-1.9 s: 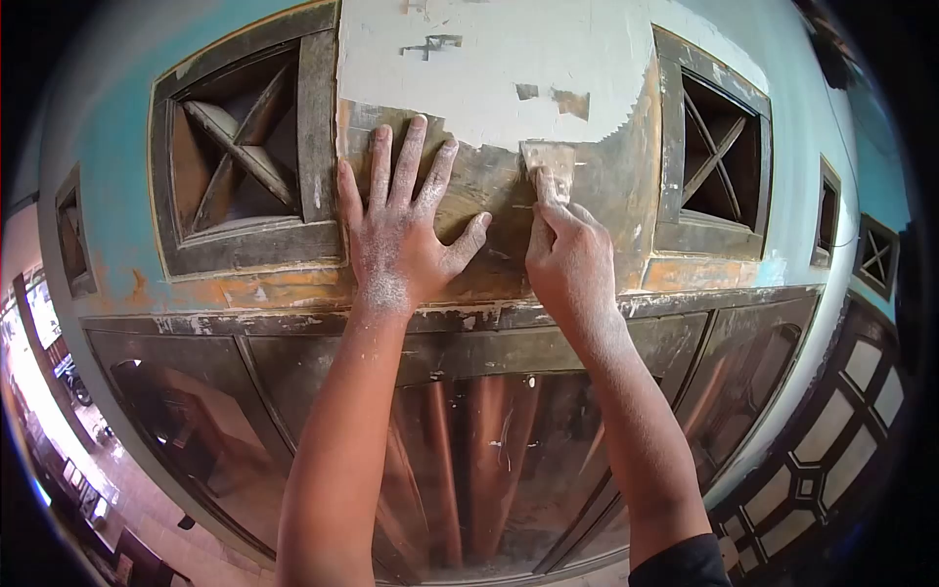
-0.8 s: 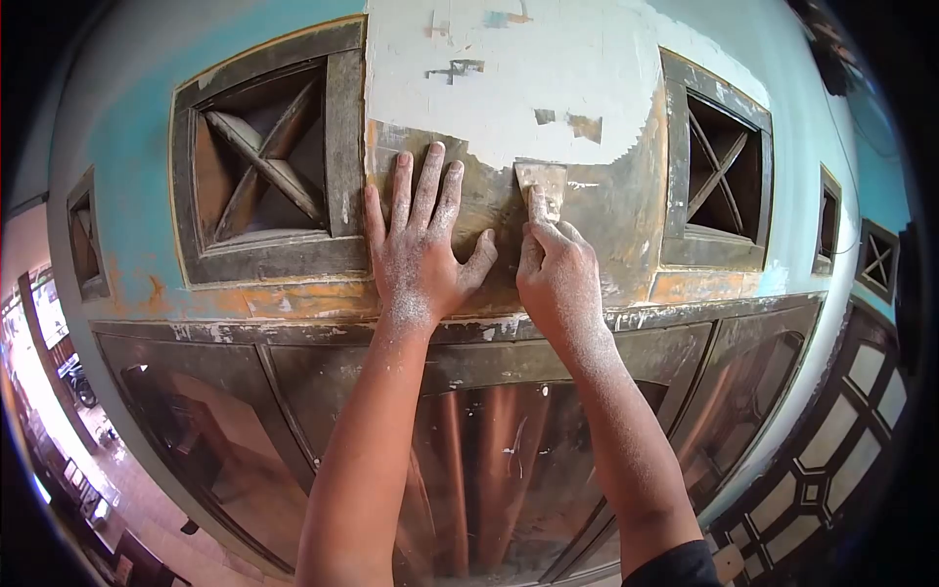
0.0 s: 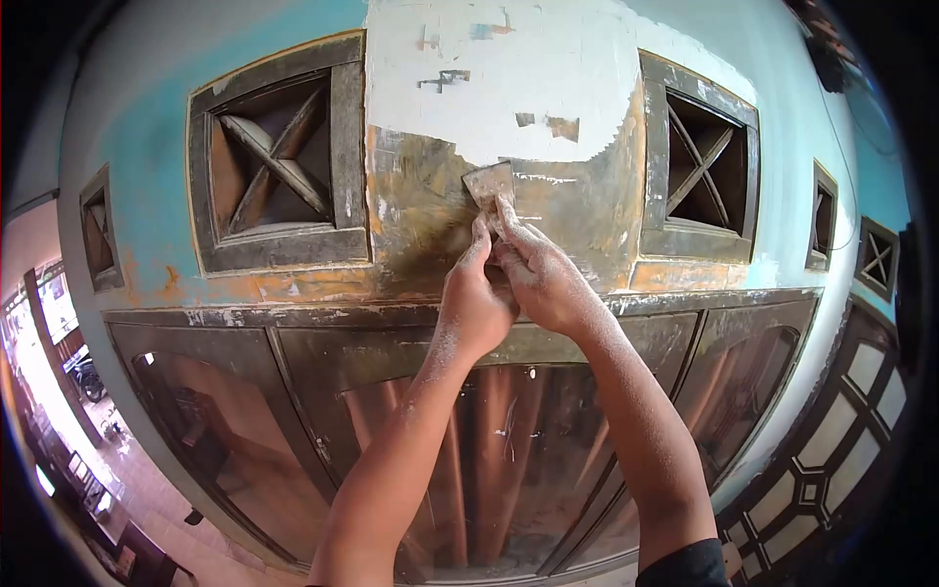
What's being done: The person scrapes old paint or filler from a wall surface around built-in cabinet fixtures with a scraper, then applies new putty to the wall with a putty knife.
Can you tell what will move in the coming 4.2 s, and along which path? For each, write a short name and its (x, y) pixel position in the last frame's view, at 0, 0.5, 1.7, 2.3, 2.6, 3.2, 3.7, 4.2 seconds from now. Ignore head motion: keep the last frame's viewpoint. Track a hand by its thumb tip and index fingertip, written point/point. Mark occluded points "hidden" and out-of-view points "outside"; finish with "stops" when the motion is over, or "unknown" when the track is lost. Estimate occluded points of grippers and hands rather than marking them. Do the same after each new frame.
metal paint scraper: (493, 192) (464, 185) (480, 185) (483, 189) (486, 184) (487, 191) (486, 182) (483, 179)
left hand: (519, 281)/(486, 213) (466, 252)/(450, 196) (482, 271)/(482, 192) (484, 270)/(482, 195) (483, 260)/(485, 186) stops
right hand: (507, 252)/(503, 205) (550, 185)/(550, 128) unknown

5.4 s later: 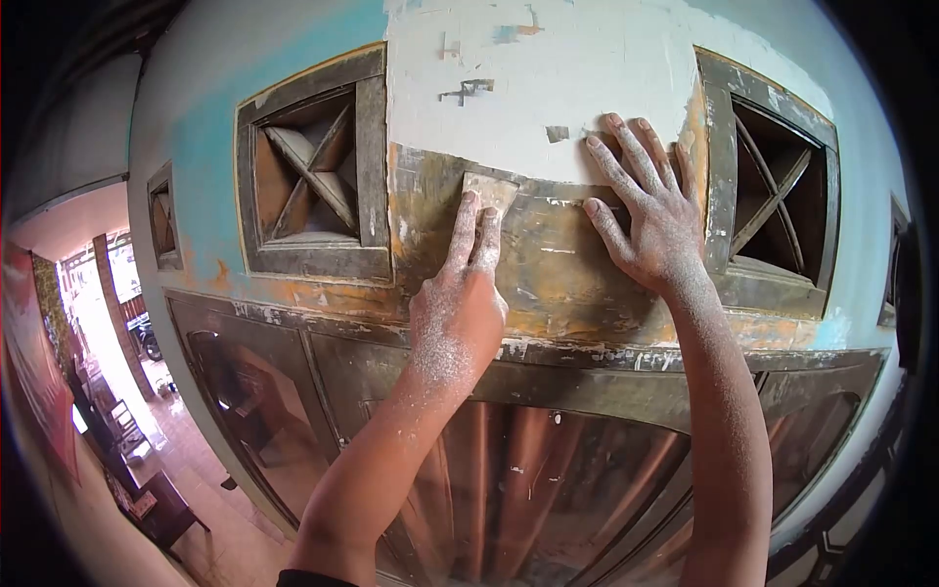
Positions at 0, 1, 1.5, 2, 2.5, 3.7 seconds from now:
metal paint scraper: (486, 200) (476, 184) (467, 179) (458, 176) (446, 174) (408, 167)
left hand: (471, 282)/(485, 209) (463, 261)/(480, 189) (464, 258)/(471, 185) (447, 253)/(457, 185) (427, 236)/(439, 184) (397, 229)/(408, 175)

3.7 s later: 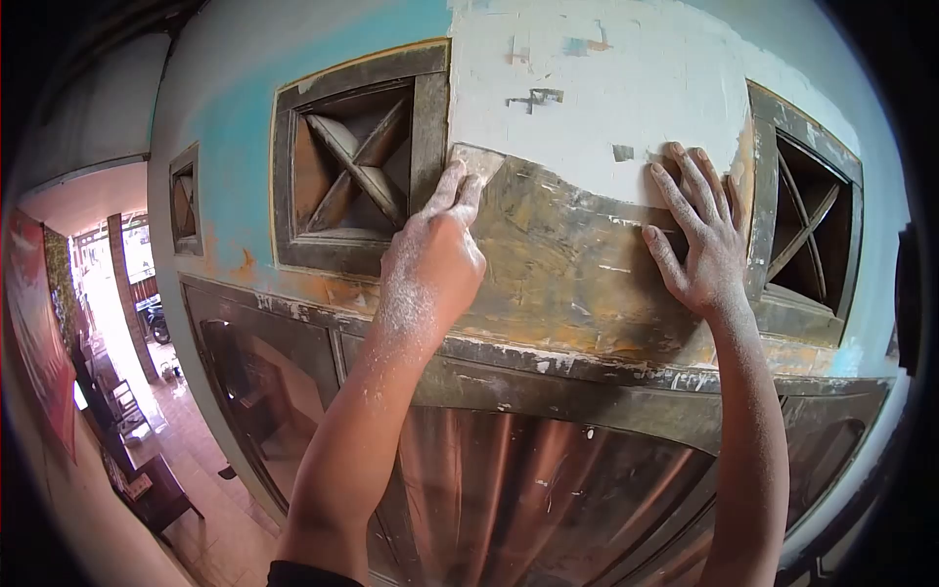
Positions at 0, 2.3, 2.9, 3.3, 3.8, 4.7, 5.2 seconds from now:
metal paint scraper: (471, 170) (472, 172) (472, 165) (480, 168) (488, 170) (503, 174) (509, 175)
left hand: (455, 233)/(469, 179) (451, 233)/(469, 178) (449, 224)/(472, 178) (461, 230)/(480, 181) (466, 231)/(483, 184) (482, 239)/(500, 185) (489, 238)/(507, 184)

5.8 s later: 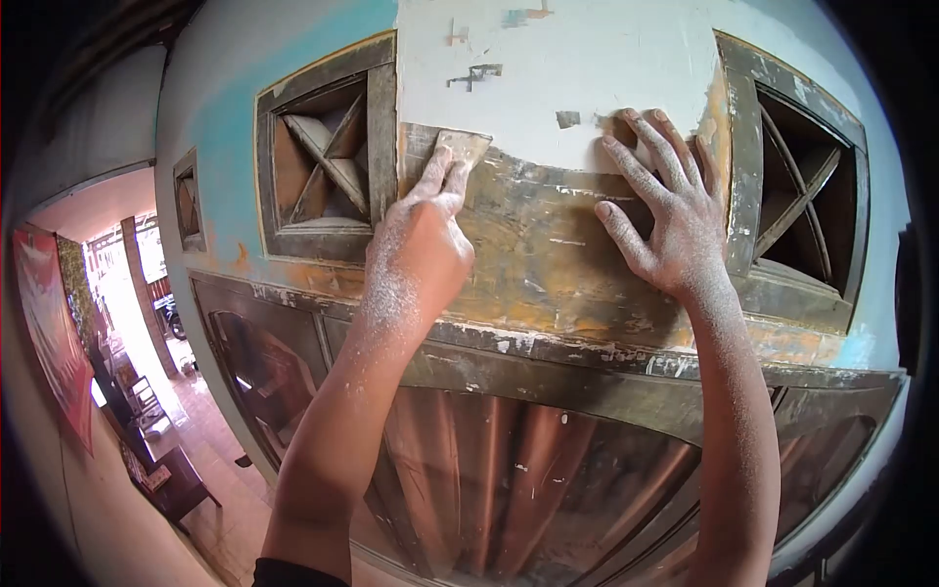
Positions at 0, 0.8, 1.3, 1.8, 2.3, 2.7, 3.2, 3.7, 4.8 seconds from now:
metal paint scraper: (458, 156) (470, 162) (476, 163) (481, 173) (483, 168) (483, 165) (485, 159) (490, 184) (505, 180)
left hand: (439, 221)/(460, 167) (452, 228)/(469, 168) (456, 230)/(472, 174) (462, 240)/(478, 182) (466, 241)/(482, 177) (464, 235)/(481, 171) (464, 233)/(481, 177) (474, 251)/(489, 192) (497, 256)/(503, 186)

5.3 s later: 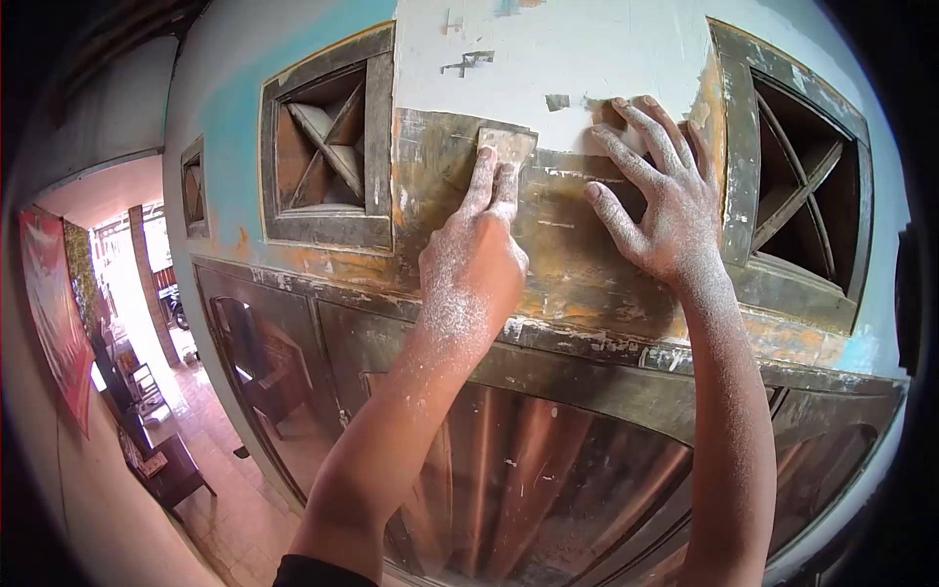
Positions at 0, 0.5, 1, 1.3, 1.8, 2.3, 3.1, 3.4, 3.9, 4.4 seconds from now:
metal paint scraper: (503, 154) (505, 160) (505, 155) (516, 149) (517, 168) (527, 164) (542, 156) (545, 158) (545, 160) (500, 156)
left hand: (493, 241)/(498, 164) (497, 241)/(504, 166) (486, 234)/(501, 170) (497, 235)/(509, 161) (507, 252)/(515, 175) (512, 250)/(522, 179) (526, 249)/(538, 175) (532, 252)/(541, 175) (530, 253)/(538, 174) (482, 234)/(496, 167)

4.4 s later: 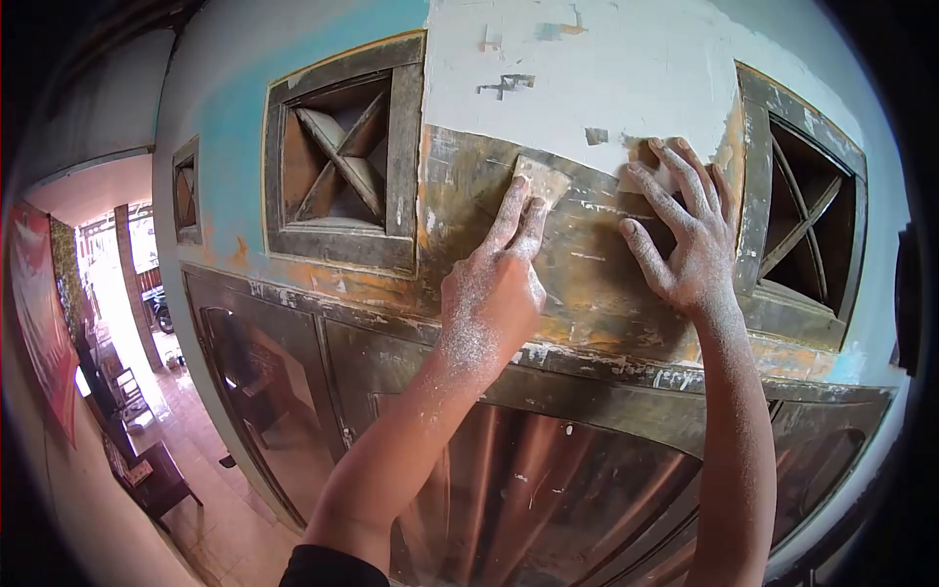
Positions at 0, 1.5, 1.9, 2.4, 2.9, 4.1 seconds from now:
metal paint scraper: (537, 185) (485, 162) (475, 161) (469, 148) (455, 150) (437, 139)
left hand: (516, 262)/(531, 196) (465, 237)/(481, 179) (455, 227)/(474, 170) (448, 222)/(464, 162) (433, 215)/(457, 164) (421, 206)/(440, 154)
right hand: (632, 221)/(639, 169) (629, 196)/(634, 141) stops

